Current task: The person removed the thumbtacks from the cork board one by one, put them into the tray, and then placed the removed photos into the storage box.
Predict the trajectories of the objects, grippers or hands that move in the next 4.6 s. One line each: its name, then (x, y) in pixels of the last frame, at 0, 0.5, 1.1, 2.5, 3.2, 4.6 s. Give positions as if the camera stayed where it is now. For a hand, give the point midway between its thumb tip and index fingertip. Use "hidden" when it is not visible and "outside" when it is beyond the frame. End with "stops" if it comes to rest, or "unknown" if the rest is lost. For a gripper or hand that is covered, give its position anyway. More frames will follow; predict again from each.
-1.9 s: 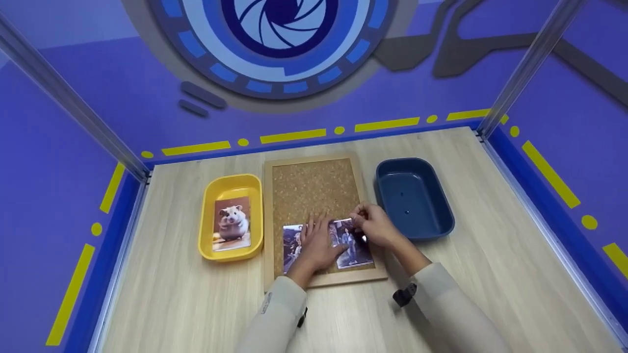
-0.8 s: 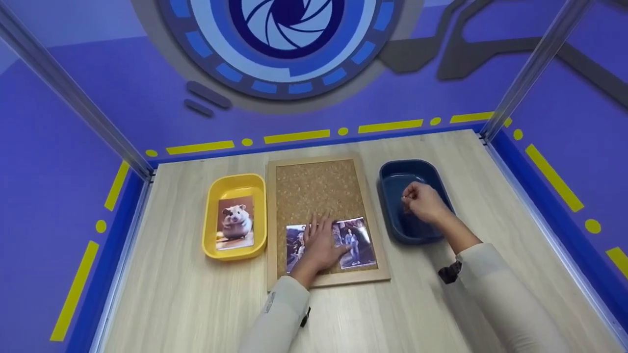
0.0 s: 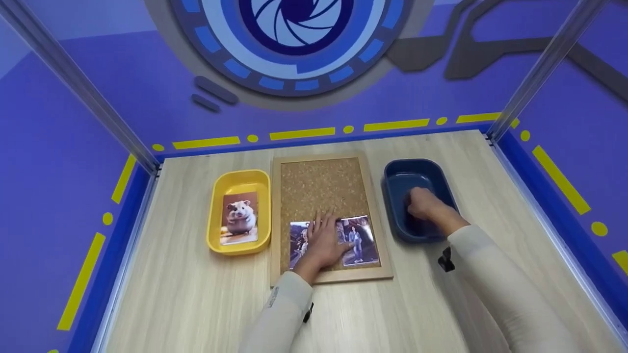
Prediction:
left hand: (350, 230) (350, 231) (350, 232) (346, 232) (333, 232) (222, 236)
right hand: (416, 211) (417, 204) (394, 207) (368, 237) (364, 239) (364, 244)

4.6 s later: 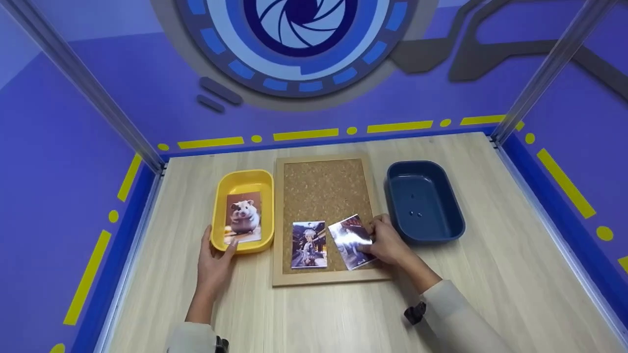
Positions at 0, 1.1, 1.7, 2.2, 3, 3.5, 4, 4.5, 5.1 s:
photo of a person in a blue outfit: (353, 242) (353, 232) (352, 227) (339, 221) (273, 215) (239, 217) (242, 221) stops
right hand: (366, 245) (371, 231) (370, 228) (357, 225) (292, 220) (258, 220) (260, 224) (253, 232) (269, 210)

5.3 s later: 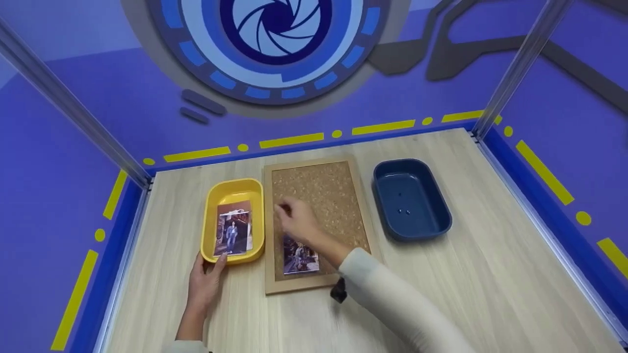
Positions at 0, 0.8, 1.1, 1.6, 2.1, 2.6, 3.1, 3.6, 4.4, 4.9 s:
right hand: (278, 215) (350, 233) (349, 236) (349, 238) (347, 238) (336, 239) (327, 238) (307, 235) stops

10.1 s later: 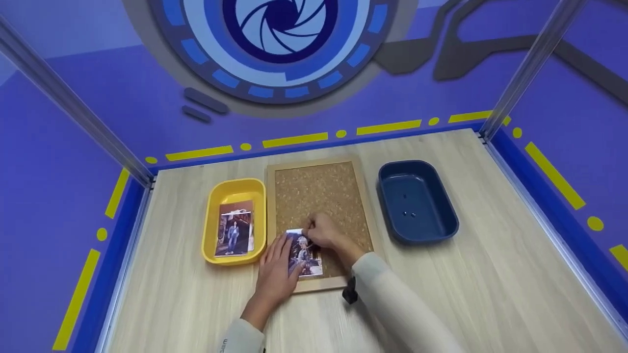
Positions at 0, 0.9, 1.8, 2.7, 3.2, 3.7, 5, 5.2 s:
small metal thumbtack: (304, 230) (305, 231) (306, 230) (308, 227) (344, 205) (387, 198) (414, 211) (410, 213)
right hand: (310, 236) (310, 234) (311, 234) (312, 231) (347, 210) (392, 199) (420, 209) (418, 207)

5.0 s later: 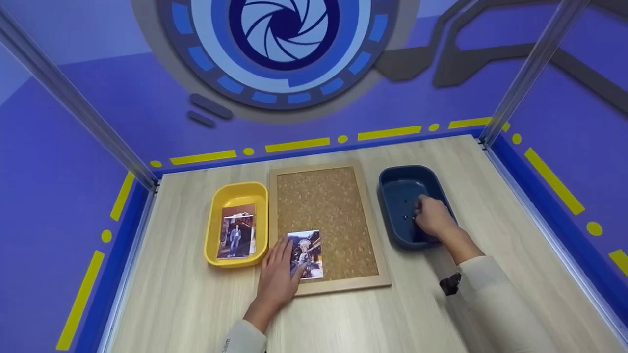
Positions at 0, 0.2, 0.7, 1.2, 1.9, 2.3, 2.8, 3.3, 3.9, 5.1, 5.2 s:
left hand: (303, 254) (302, 254) (303, 254) (302, 254) (302, 254) (301, 254) (302, 254) (283, 254) (237, 263) (224, 247) (223, 247)
right hand: (421, 213) (418, 211) (397, 203) (353, 227) (317, 244) (316, 244) (319, 247) stops

